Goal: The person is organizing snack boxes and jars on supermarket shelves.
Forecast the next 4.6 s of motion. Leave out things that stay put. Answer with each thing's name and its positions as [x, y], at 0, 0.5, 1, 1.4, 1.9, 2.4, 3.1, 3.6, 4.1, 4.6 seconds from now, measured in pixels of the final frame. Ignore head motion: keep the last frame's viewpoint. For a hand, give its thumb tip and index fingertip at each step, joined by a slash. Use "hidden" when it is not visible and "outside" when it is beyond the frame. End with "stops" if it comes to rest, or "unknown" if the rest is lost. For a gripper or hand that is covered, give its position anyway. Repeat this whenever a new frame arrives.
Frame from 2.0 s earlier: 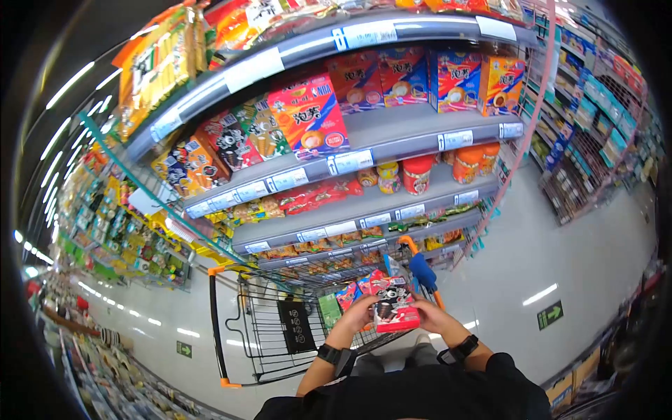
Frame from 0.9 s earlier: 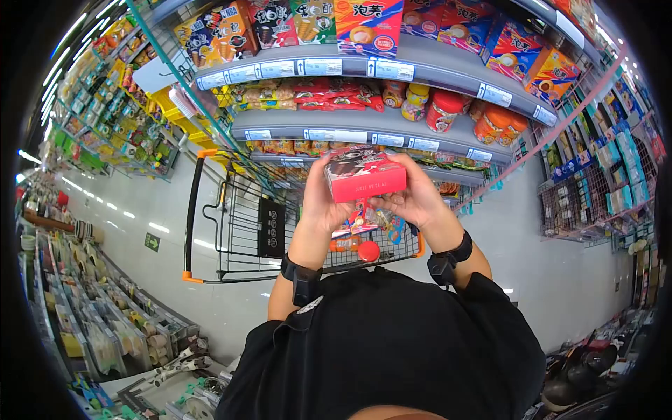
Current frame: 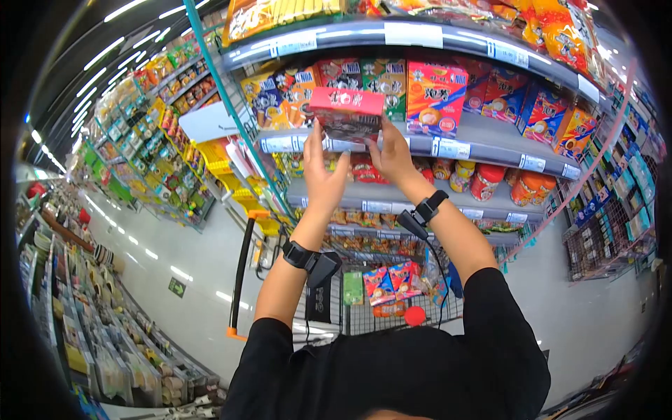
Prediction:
red and black NBA snack box: [346, 113] [348, 99] [342, 94] stops
left hand: [343, 153]/[316, 120] [341, 127]/[317, 100] [346, 128]/[322, 105] [353, 133]/[330, 108] [355, 135]/[335, 108] [357, 137]/[341, 113] [360, 139]/[347, 123] stops
right hand: [364, 142]/[380, 113] [359, 119]/[373, 92] [359, 118]/[366, 95] [360, 117]/[367, 101] [359, 117]/[366, 102] [360, 117]/[366, 100] [360, 117]/[368, 108] [361, 116]/[369, 112] [362, 117]/[369, 115] [359, 121]/[367, 120]

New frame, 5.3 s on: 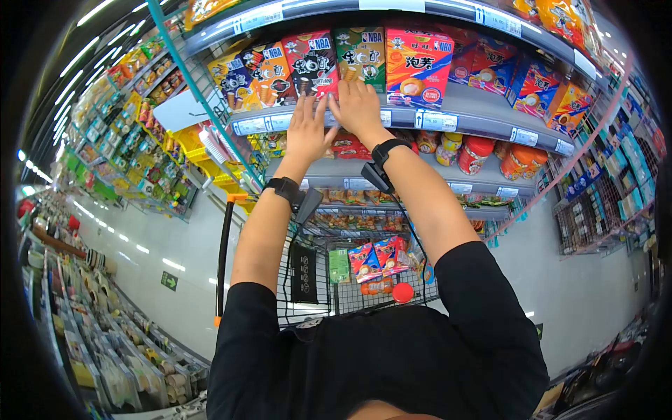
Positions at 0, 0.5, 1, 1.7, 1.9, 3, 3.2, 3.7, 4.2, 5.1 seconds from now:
blue and pink NBA puff box: [364, 262] [364, 262] [364, 262] [364, 262] [364, 262] [364, 262] [365, 265] [361, 259] [362, 253] [455, 284]
left hand: [334, 128]/[324, 98] [361, 283]/[344, 271] [372, 303]/[362, 307] [383, 304]/[373, 301] [367, 303]/[361, 303] [361, 264]/[362, 270] [363, 280]/[361, 283] [359, 274]/[352, 271] [358, 268]/[345, 248] [410, 351]/[402, 327]
right hand: [333, 98]/[342, 92] [396, 288]/[388, 275] [417, 297]/[419, 296] [404, 302]/[409, 302] [387, 293]/[391, 296] [369, 273]/[375, 273] [368, 274]/[374, 274] [368, 266]/[376, 264] [379, 274]/[380, 267] [467, 359]/[494, 305]

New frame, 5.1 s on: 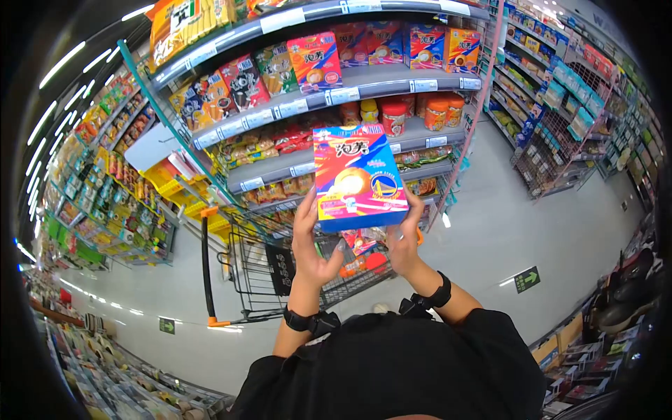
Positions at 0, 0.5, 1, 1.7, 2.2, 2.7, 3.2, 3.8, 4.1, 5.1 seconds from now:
blue and pink NBA puff box: [358, 176] [338, 157] [307, 165] [306, 172] [336, 168] [343, 171] [352, 160] [351, 127] [336, 130] [400, 52]
left hand: [341, 240]/[314, 202] [337, 218]/[321, 183] [303, 211]/[288, 184] [306, 211]/[284, 178] [330, 219]/[299, 170] [334, 202]/[309, 160] [340, 189]/[324, 156] [342, 164]/[323, 137] [332, 159]/[303, 135] [394, 78]/[377, 49]
right hand: [390, 228]/[402, 186] [378, 178]/[380, 151] [338, 200]/[340, 161] [335, 216]/[342, 162] [370, 180]/[360, 168] [378, 167]/[355, 179] [385, 160]/[370, 163] [377, 156]/[387, 123] [364, 162]/[366, 131] [405, 69]/[410, 56]

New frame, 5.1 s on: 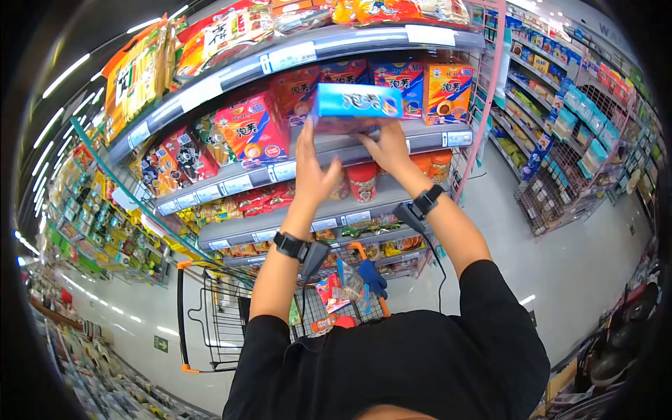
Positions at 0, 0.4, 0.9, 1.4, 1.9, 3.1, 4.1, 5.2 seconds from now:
blue and pink NBA puff box: [356, 109] [334, 103] [341, 101] [344, 96] [345, 92] [348, 94] stops
left hand: [335, 157]/[308, 122] [324, 122]/[311, 108] [336, 124]/[315, 105] [334, 128]/[330, 111] [336, 132]/[335, 113] [338, 131]/[336, 111] [347, 150]/[346, 131] [347, 322]/[348, 321]
right hand: [358, 137]/[367, 116] [355, 124]/[370, 99] [362, 116]/[375, 101] [364, 120]/[367, 114] [362, 120]/[367, 114] [359, 121]/[368, 113] [358, 124]/[368, 120] [370, 333]/[374, 326]

